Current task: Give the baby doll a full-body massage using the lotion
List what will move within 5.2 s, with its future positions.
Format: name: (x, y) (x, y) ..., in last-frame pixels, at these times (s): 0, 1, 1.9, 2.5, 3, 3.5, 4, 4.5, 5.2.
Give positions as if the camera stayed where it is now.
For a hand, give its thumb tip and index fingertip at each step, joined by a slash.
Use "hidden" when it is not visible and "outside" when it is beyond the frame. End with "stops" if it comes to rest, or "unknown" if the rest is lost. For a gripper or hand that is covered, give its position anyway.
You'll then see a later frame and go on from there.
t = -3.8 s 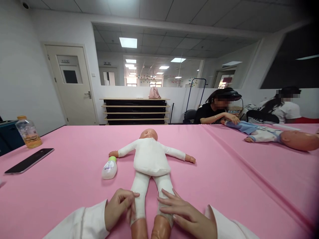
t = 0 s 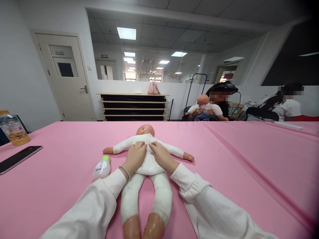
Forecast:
left hand: (147, 150)/(149, 149) (142, 166)/(143, 165) (143, 148)/(146, 142) (145, 153)/(144, 151) (139, 162)/(138, 164) (144, 154)/(142, 157) (144, 149)/(145, 144) (143, 149)/(143, 145) (142, 155)/(141, 156)
right hand: (152, 152)/(148, 145) (151, 170)/(147, 162) (153, 149)/(150, 143) (150, 156)/(148, 152) (154, 165)/(149, 160) (153, 158)/(150, 158) (150, 154)/(148, 145) (150, 153)/(148, 144) (151, 159)/(151, 156)

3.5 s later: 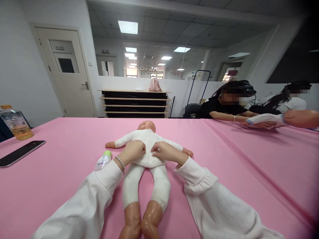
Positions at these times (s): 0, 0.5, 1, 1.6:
left hand: (145, 150)/(143, 153) (145, 145)/(146, 140) (144, 144)/(144, 141) (143, 151)/(142, 151)
right hand: (154, 154)/(151, 153) (151, 149)/(149, 141) (151, 149)/(149, 141) (152, 155)/(152, 152)

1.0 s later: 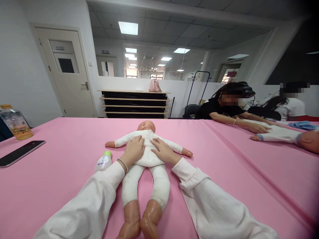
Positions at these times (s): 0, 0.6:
left hand: (144, 145)/(144, 141) (143, 151)/(142, 152)
right hand: (151, 149)/(149, 141) (152, 155)/(152, 152)

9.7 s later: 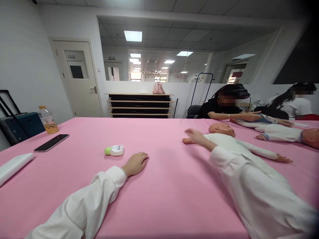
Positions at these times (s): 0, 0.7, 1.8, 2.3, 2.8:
left hand: (148, 160)/(151, 159) (115, 146)/(107, 146) (116, 149)/(105, 140) (115, 148)/(105, 139) (129, 157)/(130, 153)

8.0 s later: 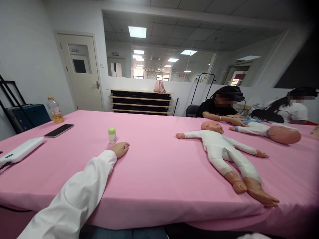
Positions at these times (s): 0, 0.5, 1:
left hand: (128, 147)/(129, 146) (168, 171)/(171, 169) unknown

